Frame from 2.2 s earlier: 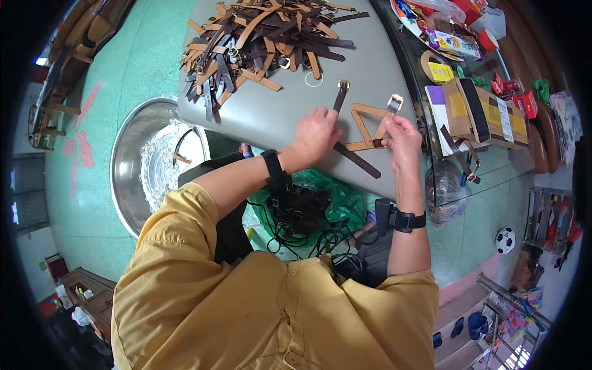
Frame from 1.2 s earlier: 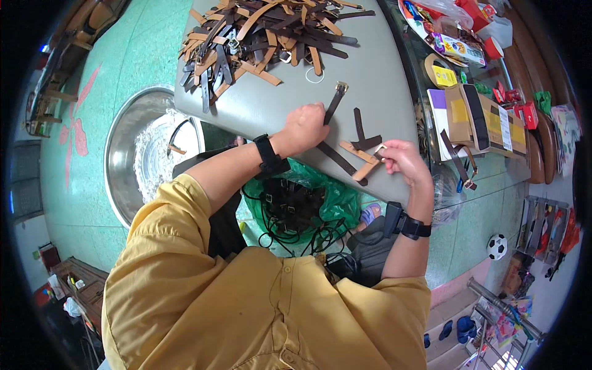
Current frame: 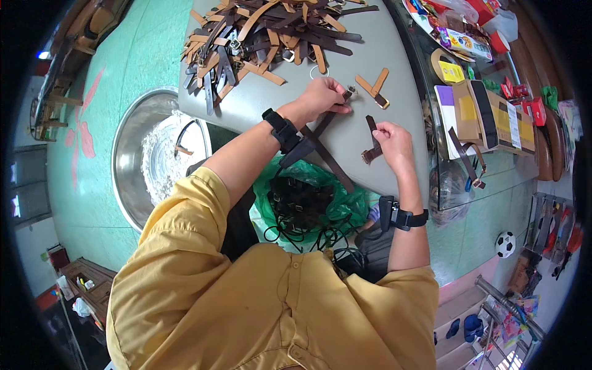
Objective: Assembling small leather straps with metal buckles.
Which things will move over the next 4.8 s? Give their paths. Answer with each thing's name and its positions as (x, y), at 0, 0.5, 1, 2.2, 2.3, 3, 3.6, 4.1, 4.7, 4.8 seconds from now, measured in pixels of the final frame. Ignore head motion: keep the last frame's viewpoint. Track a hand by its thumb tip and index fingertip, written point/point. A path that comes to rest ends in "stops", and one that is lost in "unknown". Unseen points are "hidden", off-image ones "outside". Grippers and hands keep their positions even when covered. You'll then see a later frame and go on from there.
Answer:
long T-shaped brown leather strap with buckle: (319, 137) (320, 137) (319, 147) (318, 149) (318, 149) (325, 156) (323, 153) (321, 148) (319, 148) (315, 143)
short T-shaped leather strap with buckle: (374, 146) (376, 140) (371, 144) (378, 139) (378, 140) (371, 153) (366, 137) (372, 122) stops
left hand: (344, 99)/(345, 96) (348, 89)/(352, 92) (346, 100)/(351, 105) (352, 113)/(358, 116) (352, 113)/(358, 117) (359, 124)/(362, 130) (366, 124)/(368, 126) (366, 120)/(366, 124) stops
right hand: (376, 134)/(379, 131) (380, 127)/(377, 125) (371, 127)/(370, 128) (373, 124)/(370, 126) (373, 124)/(370, 126) (368, 132)/(364, 135) (372, 119)/(373, 123) (388, 112)/(384, 116) (381, 117)/(375, 121) (380, 119)/(373, 121)

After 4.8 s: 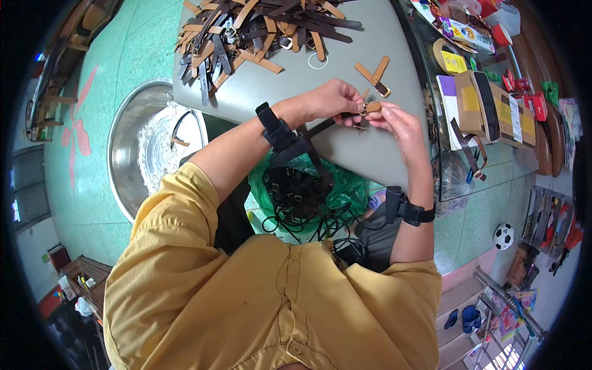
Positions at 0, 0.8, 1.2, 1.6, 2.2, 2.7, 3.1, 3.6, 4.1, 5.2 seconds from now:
long T-shaped brown leather strap with buckle: (314, 132) (341, 74) (352, 71) (350, 69) (351, 71) (355, 77) (359, 70) (358, 72) (374, 81) (346, 131)
short T-shaped leather strap with buckle: (370, 110) (371, 113) (376, 107) (376, 108) (378, 109) (374, 137) (376, 141) (377, 140) (399, 133) (399, 133)
left hand: (364, 108)/(363, 112) (373, 105)/(368, 106) (372, 106)/(368, 99) (374, 105)/(373, 96) (373, 105)/(371, 98) (374, 120)/(374, 113) (353, 137)/(359, 131) (312, 75)/(308, 67) (376, 57)/(390, 41) (383, 106)/(382, 112)
right hand: (382, 108)/(375, 110) (378, 108)/(379, 106) (386, 103)/(381, 102) (382, 105)/(378, 109) (386, 102)/(386, 101) (387, 104)/(386, 105) (387, 111)/(390, 111) (375, 149)/(377, 138) (407, 126)/(409, 126) (409, 123)/(403, 119)

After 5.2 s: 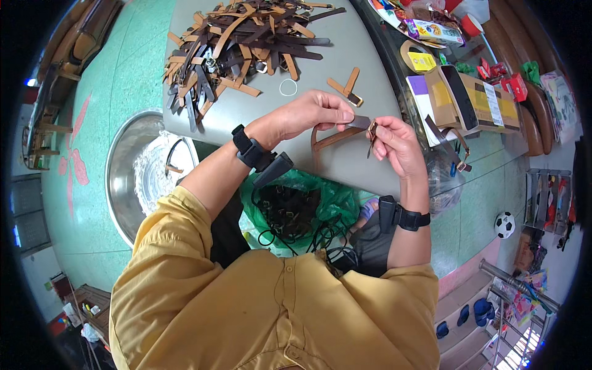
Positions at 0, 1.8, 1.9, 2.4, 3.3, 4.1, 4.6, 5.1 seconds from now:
long T-shaped brown leather strap with buckle: (322, 142) (317, 165) (317, 171) (325, 170) (330, 175) (336, 168) (333, 176) (360, 153)
short T-shaped leather strap with buckle: (372, 137) (367, 146) (366, 147) (372, 149) (373, 148) (374, 164) (376, 155) (379, 162)
left hand: (352, 114)/(352, 120) (351, 128)/(354, 138) (352, 131)/(355, 143) (363, 129)/(366, 145) (364, 126)/(362, 137) (369, 140)/(364, 151) (364, 143)/(364, 140) (360, 120)/(361, 124)
right hand: (380, 126)/(374, 124) (373, 133)/(370, 132) (372, 135)/(369, 134) (378, 136)/(374, 135) (371, 149)/(375, 131) (367, 162)/(370, 145) (368, 160)/(373, 147) (376, 141)/(377, 141)

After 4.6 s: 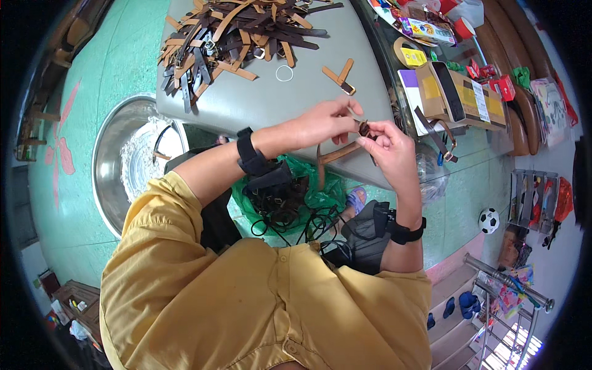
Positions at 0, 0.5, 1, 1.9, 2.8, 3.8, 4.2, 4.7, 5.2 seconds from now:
long T-shaped brown leather strap with buckle: (326, 158) (353, 136) (355, 135) (339, 156) (370, 90) (372, 101) (378, 112) (342, 154) (347, 146)
short T-shaped leather strap with buckle: (368, 139) (371, 146) (375, 150) (357, 149) (363, 120) (360, 127) (364, 133) (360, 128) (365, 118)
left hand: (358, 126)/(358, 124) (356, 104)/(355, 108) (353, 111)/(355, 116) (351, 147)/(356, 138) (365, 120)/(368, 107) (357, 125)/(361, 114) (355, 132)/(363, 123) (357, 126)/(361, 117) (361, 138)/(359, 140)
right hand: (361, 143)/(366, 131) (370, 125)/(369, 126) (368, 130)/(370, 131) (358, 149)/(354, 139) (376, 116)/(371, 115) (373, 121)/(375, 112) (374, 128)/(378, 126) (385, 115)/(390, 118) (375, 124)/(383, 114)

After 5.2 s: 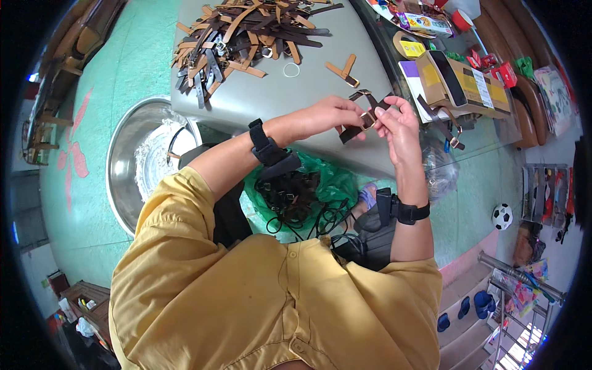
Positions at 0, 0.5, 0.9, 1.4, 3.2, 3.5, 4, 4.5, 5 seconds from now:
long T-shaped brown leather strap with buckle: (352, 131) (329, 182) hidden hidden hidden hidden hidden hidden hidden
short T-shaped leather strap with buckle: (368, 104) (325, 167) hidden hidden hidden hidden hidden hidden hidden
short T-shaped leather strap with buckle: (344, 72) (344, 72) (344, 72) (347, 82) (365, 104) (358, 108) (357, 110) (354, 110) (349, 116)
long T-shaped brown leather strap with buckle: hidden hidden hidden (258, 79) (306, 119) (299, 116) (292, 127) (296, 130) (302, 133)
left hand: (365, 121)/(364, 124) (315, 198)/(310, 188) (297, 109)/(299, 102) (287, 99)/(290, 96) (306, 90)/(297, 94) (301, 87)/(292, 86) (320, 87)/(321, 89) (324, 89)/(329, 91) (332, 95)/(336, 101)
right hand: (378, 109)/(386, 100) (397, 115)/(408, 101) (362, 101)/(364, 90) (347, 95)/(348, 87) (370, 112)/(376, 104) (365, 110)/(368, 104) (358, 106)/(359, 103) (352, 103)/(352, 102) (350, 102)/(347, 102)

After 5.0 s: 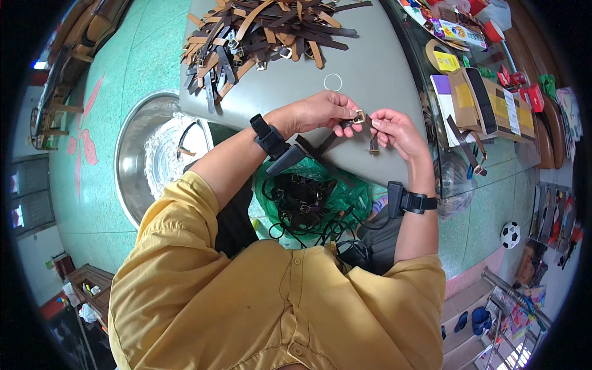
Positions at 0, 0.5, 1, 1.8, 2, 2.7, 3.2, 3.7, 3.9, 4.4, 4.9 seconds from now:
short T-shaped leather strap with buckle: (373, 135) (368, 139) (361, 128) (370, 118) (369, 118) (369, 119) (366, 120) (361, 130) (370, 119) (372, 121) (378, 115)
long T-shaped brown leather strap with buckle: (321, 151) (323, 152) (319, 147) (314, 144) (313, 144) (312, 143) (312, 142) (312, 135) (356, 118) (349, 89) (319, 113)
left hand: (357, 111)/(360, 117) (359, 114)/(362, 121) (362, 109)/(360, 114) (363, 117)/(358, 119) (361, 119)/(356, 121) (362, 116)/(358, 120) (359, 115)/(357, 118) (363, 117)/(363, 120) (364, 98)/(357, 96) (368, 114)/(363, 110) (377, 112)/(374, 101)
right hand: (376, 119)/(372, 118) (372, 121)/(369, 121) (367, 112)/(365, 111) (387, 105)/(384, 107) (384, 106)/(381, 109) (374, 113)/(374, 113) (373, 117)/(369, 116) (365, 127)/(366, 122) (374, 115)/(380, 110) (379, 112)/(380, 108) (393, 107)/(386, 111)

